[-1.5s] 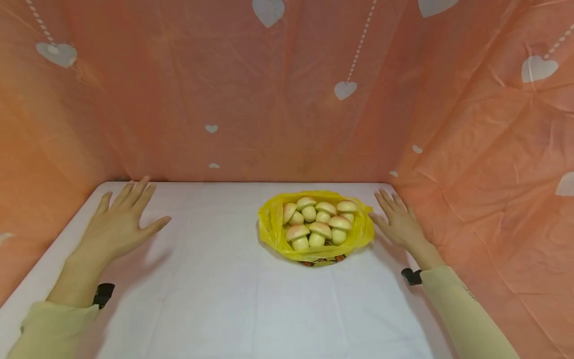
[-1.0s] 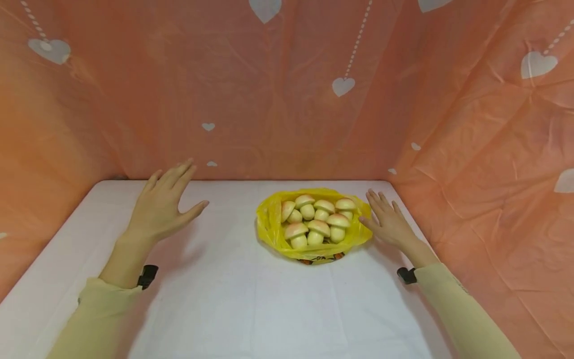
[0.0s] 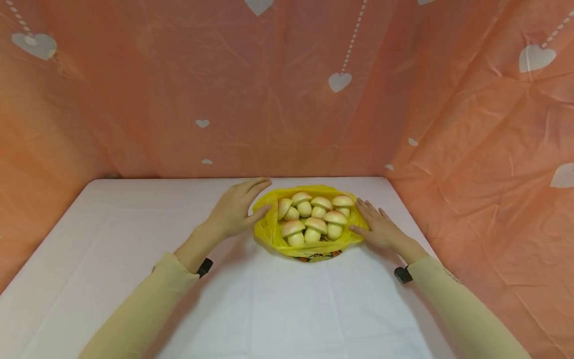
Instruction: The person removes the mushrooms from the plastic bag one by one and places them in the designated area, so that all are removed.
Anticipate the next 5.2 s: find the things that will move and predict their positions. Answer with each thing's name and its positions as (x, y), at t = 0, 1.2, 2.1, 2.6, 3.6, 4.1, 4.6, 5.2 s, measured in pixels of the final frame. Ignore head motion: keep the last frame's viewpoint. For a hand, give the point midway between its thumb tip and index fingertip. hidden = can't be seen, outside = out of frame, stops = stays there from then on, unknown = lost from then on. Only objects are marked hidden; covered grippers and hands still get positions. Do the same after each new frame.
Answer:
cream toy mushroom: (294, 232) (294, 232) (295, 232) (295, 230) (286, 211) (267, 201) (240, 195) (201, 197)
left hand: (267, 195) (293, 227) (293, 230) (292, 229) (282, 207) (263, 197) (236, 192) (198, 191)

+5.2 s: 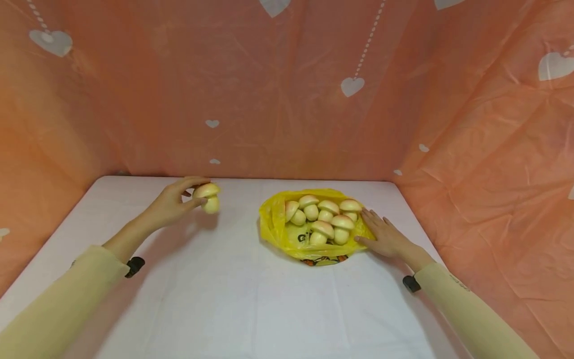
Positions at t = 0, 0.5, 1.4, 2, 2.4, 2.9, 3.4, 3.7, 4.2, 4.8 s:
cream toy mushroom: (209, 196) (180, 201) (157, 218) (156, 218) (155, 218) (152, 219) stops
left hand: (206, 190) (175, 195) (155, 210) (154, 210) (155, 209) (154, 210) (157, 202) (168, 195) (196, 188) (229, 194)

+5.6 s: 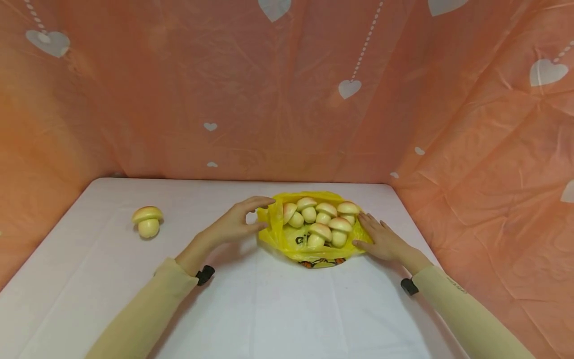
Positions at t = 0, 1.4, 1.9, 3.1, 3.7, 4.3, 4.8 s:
cream toy mushroom: (318, 235) (318, 235) (319, 234) (313, 226) (300, 220) (273, 211) (246, 207)
left hand: (268, 214) (315, 236) (316, 234) (308, 227) (295, 222) (267, 214) (240, 210)

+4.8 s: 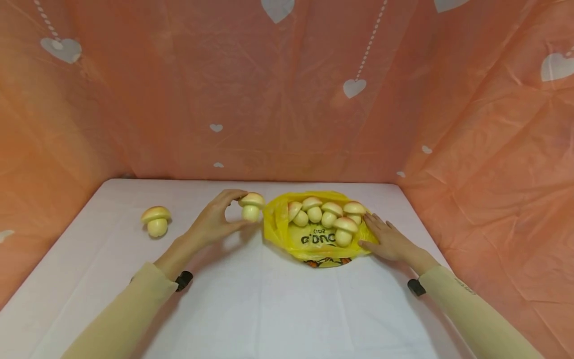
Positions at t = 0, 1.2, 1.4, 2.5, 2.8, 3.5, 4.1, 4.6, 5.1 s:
cream toy mushroom: (251, 206) (193, 209) (189, 211) (184, 218) stops
left hand: (245, 210) (187, 213) (184, 215) (179, 221) (178, 222) (178, 221) (197, 202) (235, 192) (272, 191)

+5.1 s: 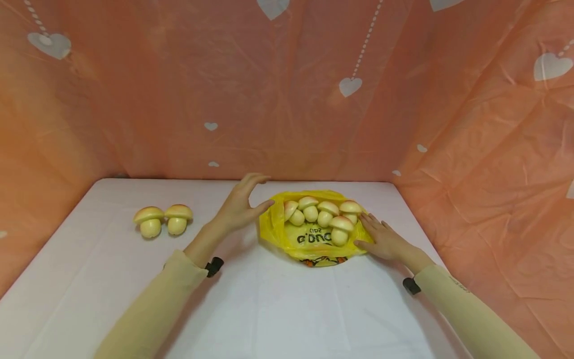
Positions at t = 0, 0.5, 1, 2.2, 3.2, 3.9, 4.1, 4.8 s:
cream toy mushroom: (340, 230) (340, 230) (340, 230) (340, 230) (341, 230) (343, 224) (338, 223) (311, 214)
left hand: (268, 190) (299, 198) (324, 210) (343, 230) (342, 231) (342, 225) (338, 223) (310, 215)

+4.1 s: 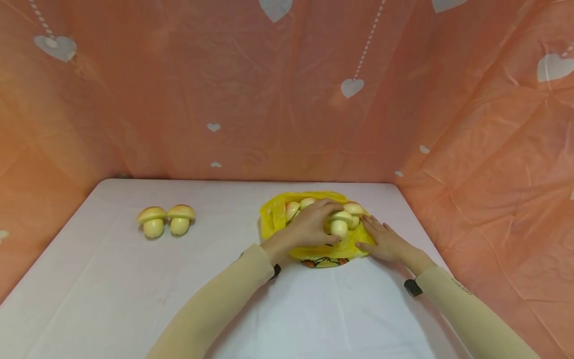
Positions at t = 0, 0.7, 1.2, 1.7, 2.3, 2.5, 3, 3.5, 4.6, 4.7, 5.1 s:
cream toy mushroom: (340, 223) (313, 215) (287, 208) (260, 202) (231, 207) (223, 210) (214, 216) (211, 219) stops
left hand: (340, 224) (312, 216) (284, 210) (256, 204) (227, 209) (221, 212) (212, 217) (209, 220) (211, 211) (215, 208) (238, 206)

